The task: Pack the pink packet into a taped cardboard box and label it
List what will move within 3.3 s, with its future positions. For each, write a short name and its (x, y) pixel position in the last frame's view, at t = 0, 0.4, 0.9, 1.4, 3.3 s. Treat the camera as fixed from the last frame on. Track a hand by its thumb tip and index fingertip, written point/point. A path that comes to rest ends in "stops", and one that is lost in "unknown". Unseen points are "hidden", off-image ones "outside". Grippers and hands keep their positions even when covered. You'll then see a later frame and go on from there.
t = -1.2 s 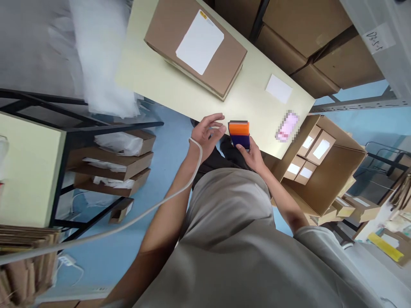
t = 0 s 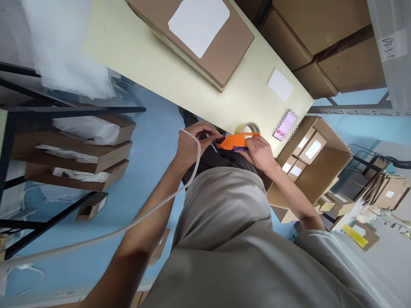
orange and blue tape dispenser: (239, 140) (248, 138) (248, 110) (246, 108) (233, 106)
left hand: (224, 135)/(217, 137) (211, 116)/(207, 119) (200, 78)/(195, 83) (200, 68)/(197, 68) unknown
right hand: (234, 152)/(243, 149) (245, 148)/(254, 146) (244, 118)/(251, 119) (241, 114)/(247, 116) (238, 115)/(236, 109)

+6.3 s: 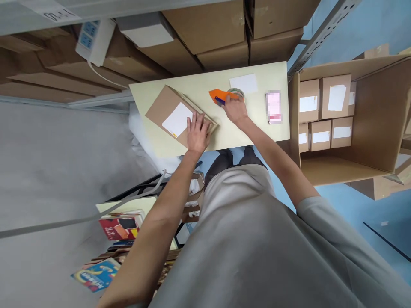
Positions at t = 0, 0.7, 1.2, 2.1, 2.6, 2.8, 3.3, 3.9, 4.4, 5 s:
small brown cardboard box: (180, 118) (177, 118) (172, 118) (183, 128) (188, 127) (185, 127) (186, 113) (185, 118) (176, 115) (178, 114)
orange and blue tape dispenser: (225, 98) (239, 114) (239, 114) (239, 114) (239, 114) (239, 114) (239, 114) (239, 114) (241, 113) (197, 52)
left hand: (213, 132)/(212, 122) (208, 135)/(211, 128) (208, 136)/(211, 123) (158, 125)/(161, 127) (161, 123)/(176, 124) (159, 126)/(176, 127) (166, 136)/(166, 117) (172, 135)/(157, 113) (175, 117)/(163, 96) (202, 80)/(203, 85)
right hand: (226, 106)/(228, 105) (217, 131)/(214, 127) (209, 120)/(205, 121) (198, 129)/(207, 134) (194, 129)/(208, 126) (194, 131)/(205, 128) (199, 134)/(210, 118) (225, 138)/(232, 123) (243, 120)/(242, 114) (200, 71)/(205, 66)

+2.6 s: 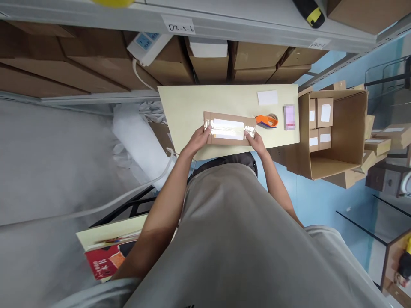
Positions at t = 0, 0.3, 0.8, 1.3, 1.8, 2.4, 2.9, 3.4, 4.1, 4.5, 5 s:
small brown cardboard box: (229, 129) (229, 129) (227, 118) (225, 122) (227, 118) (224, 117) stops
orange and blue tape dispenser: (266, 121) (266, 121) (266, 121) (266, 121) (265, 120) (277, 74) outside outside stops
left hand: (212, 125)/(215, 127) (214, 127)/(219, 129) (210, 137)/(206, 120) (215, 137)/(196, 117) (233, 119)/(221, 102) (278, 94)/(269, 97) (262, 62)/(253, 52) unknown
right hand: (244, 131)/(244, 130) (244, 132)/(242, 131) (240, 135)/(245, 123) (255, 140)/(259, 128) (268, 126)/(264, 121) (282, 89)/(277, 85) outside (276, 85)/(269, 80) (269, 102)/(268, 100) (267, 101)/(265, 100) (269, 96)/(266, 102)

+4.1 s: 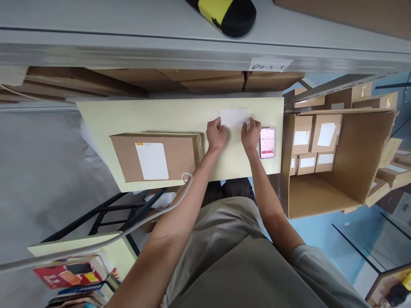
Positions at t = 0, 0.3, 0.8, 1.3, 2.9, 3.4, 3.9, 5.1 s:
white shipping label: (235, 118) (233, 118) (229, 117) (212, 118) (181, 146) (149, 214) (38, 305) outside
left hand: (222, 127)/(223, 121) (223, 121)/(222, 124) (222, 123)/(220, 120) (207, 103)/(207, 115) (157, 139)/(160, 149) (136, 186)/(140, 188) (120, 265)/(126, 238) outside/(16, 272)
right hand: (245, 122)/(247, 118) (241, 121)/(242, 117) (241, 118)/(239, 123) (224, 117)/(221, 121) unknown

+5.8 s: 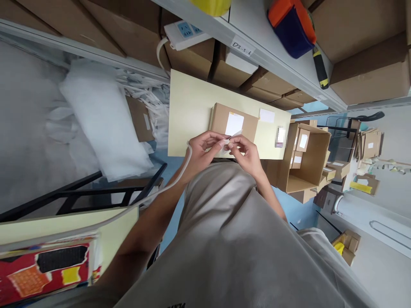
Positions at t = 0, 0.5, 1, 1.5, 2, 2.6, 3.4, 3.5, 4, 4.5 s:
white shipping label: (227, 142) (187, 121) (58, 120) (205, 118) (250, 136) (251, 136) (237, 134) (236, 133) (233, 130) (232, 129)
white label backing paper: hidden (221, 128) (143, 102) hidden hidden hidden hidden hidden hidden hidden
left hand: (228, 142)/(224, 142) (163, 116)/(163, 131) (65, 131)/(67, 133) (207, 136)/(203, 135) (243, 150)/(242, 146) (249, 135)/(240, 136) (232, 130)/(228, 133) (231, 128)/(226, 131) (226, 125)/(224, 130) (224, 123)/(223, 129)
right hand: (226, 142)/(226, 146) (236, 136)/(238, 141) (142, 99)/(148, 103) (214, 103)/(203, 116) (254, 136)/(251, 131) (257, 135)/(254, 128) (246, 131)/(243, 135) (244, 128)/(242, 133) (241, 123)/(241, 132) (240, 122)/(239, 130)

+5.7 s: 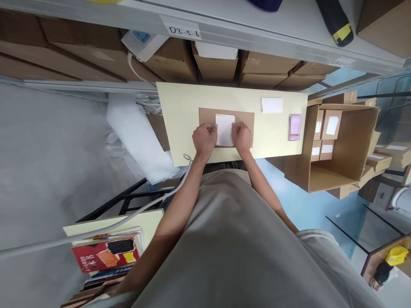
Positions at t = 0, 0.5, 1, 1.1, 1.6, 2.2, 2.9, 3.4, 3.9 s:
right hand: (234, 123)/(233, 130) (234, 123)/(233, 130) (234, 123)/(233, 129) (234, 123)/(233, 129) (232, 125)/(230, 118) (222, 127)/(217, 113) (234, 137)/(233, 123) (226, 137)/(221, 123) (235, 148)/(231, 134)

